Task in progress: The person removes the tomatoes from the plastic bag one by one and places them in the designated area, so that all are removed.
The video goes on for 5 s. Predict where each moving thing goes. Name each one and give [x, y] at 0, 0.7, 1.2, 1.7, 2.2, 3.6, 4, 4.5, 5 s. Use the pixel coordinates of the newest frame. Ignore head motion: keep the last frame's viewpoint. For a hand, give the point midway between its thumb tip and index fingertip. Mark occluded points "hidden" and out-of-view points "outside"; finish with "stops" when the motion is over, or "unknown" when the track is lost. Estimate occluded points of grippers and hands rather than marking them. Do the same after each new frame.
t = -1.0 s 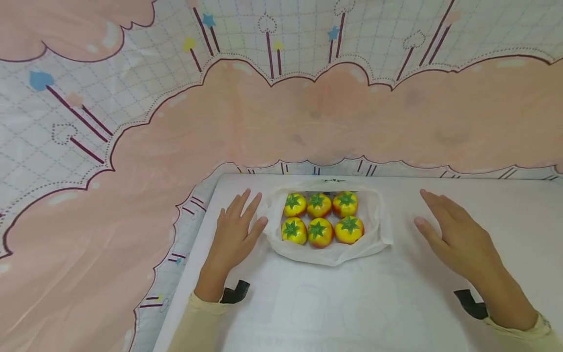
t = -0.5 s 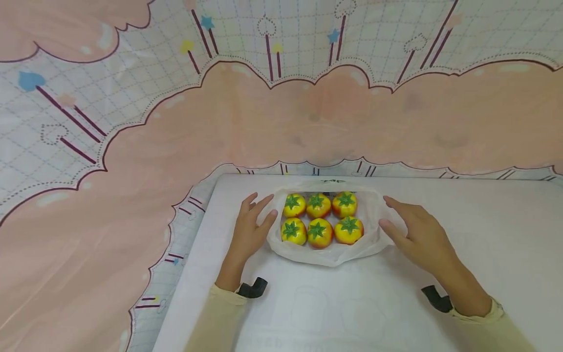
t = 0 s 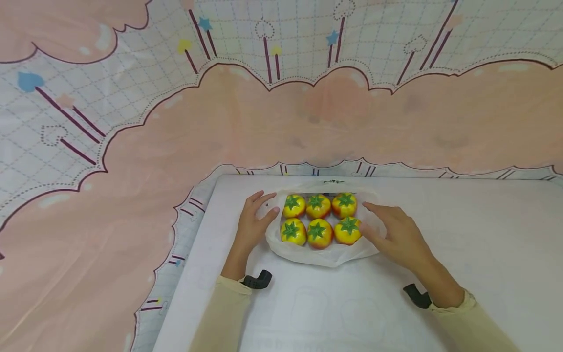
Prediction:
yellow-red tomato with green stem: [348, 231] [348, 231] [348, 231] [348, 231] [349, 231] [348, 229] [350, 229] [351, 227] [360, 224]
right hand: [355, 216] [348, 223] [343, 226] [340, 228] [341, 229] [342, 229] [343, 229] [344, 227] [353, 223]

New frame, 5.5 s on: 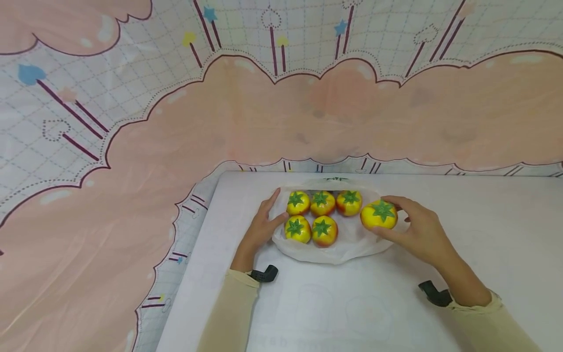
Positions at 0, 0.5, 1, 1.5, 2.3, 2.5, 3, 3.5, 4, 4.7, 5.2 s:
yellow-red tomato with green stem: [379, 216] [387, 214] [393, 212] [399, 209] [411, 204] [414, 202] [416, 202] [415, 202] [413, 204] stops
right hand: [370, 213] [379, 212] [385, 210] [394, 207] [406, 200] [408, 199] [411, 198] [409, 198] [407, 200] [406, 204] [406, 204]

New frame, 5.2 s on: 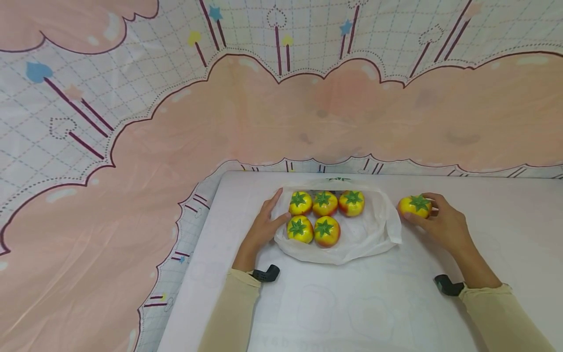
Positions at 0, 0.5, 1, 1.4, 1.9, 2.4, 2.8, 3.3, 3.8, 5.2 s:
right hand: [408, 205] [408, 204] [410, 203] [412, 200] [409, 198] [399, 197] [387, 198] [372, 198] [362, 197] [346, 201]

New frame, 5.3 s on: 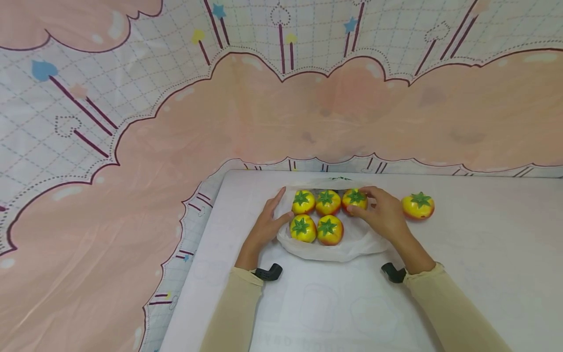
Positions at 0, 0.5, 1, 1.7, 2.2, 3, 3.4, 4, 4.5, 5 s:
yellow-red tomato with green stem: [355, 201] [355, 201] [355, 201] [355, 201] [357, 201] [361, 198] [370, 197] [396, 199] [420, 201] [437, 202]
right hand: [348, 200] [347, 199] [346, 199] [347, 199] [349, 199] [353, 196] [363, 194] [392, 196] [417, 197] [433, 199]

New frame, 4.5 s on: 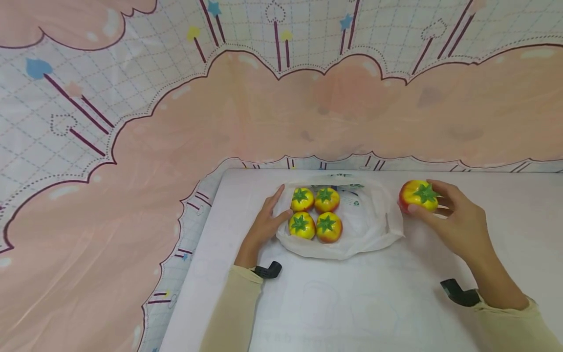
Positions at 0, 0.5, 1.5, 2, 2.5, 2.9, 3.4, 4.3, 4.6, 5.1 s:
yellow-red tomato with green stem: [418, 198] [435, 199] [452, 202] [455, 202] [457, 202] [455, 204] [452, 206] stops
right hand: [414, 194] [430, 196] [451, 197] [454, 196] [457, 196] [456, 197] [452, 198] stops

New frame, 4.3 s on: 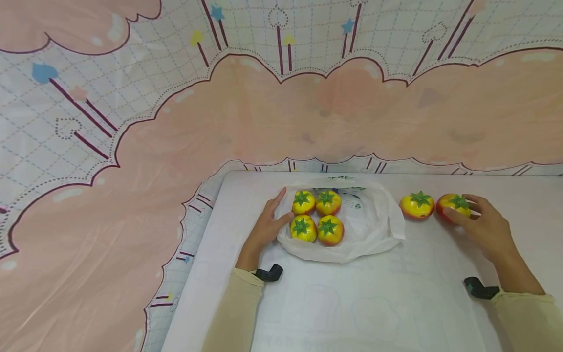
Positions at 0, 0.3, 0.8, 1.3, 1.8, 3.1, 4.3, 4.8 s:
right hand: [452, 202] [452, 201] [452, 201] [451, 202] [452, 202] [453, 199] [394, 195] [368, 197]

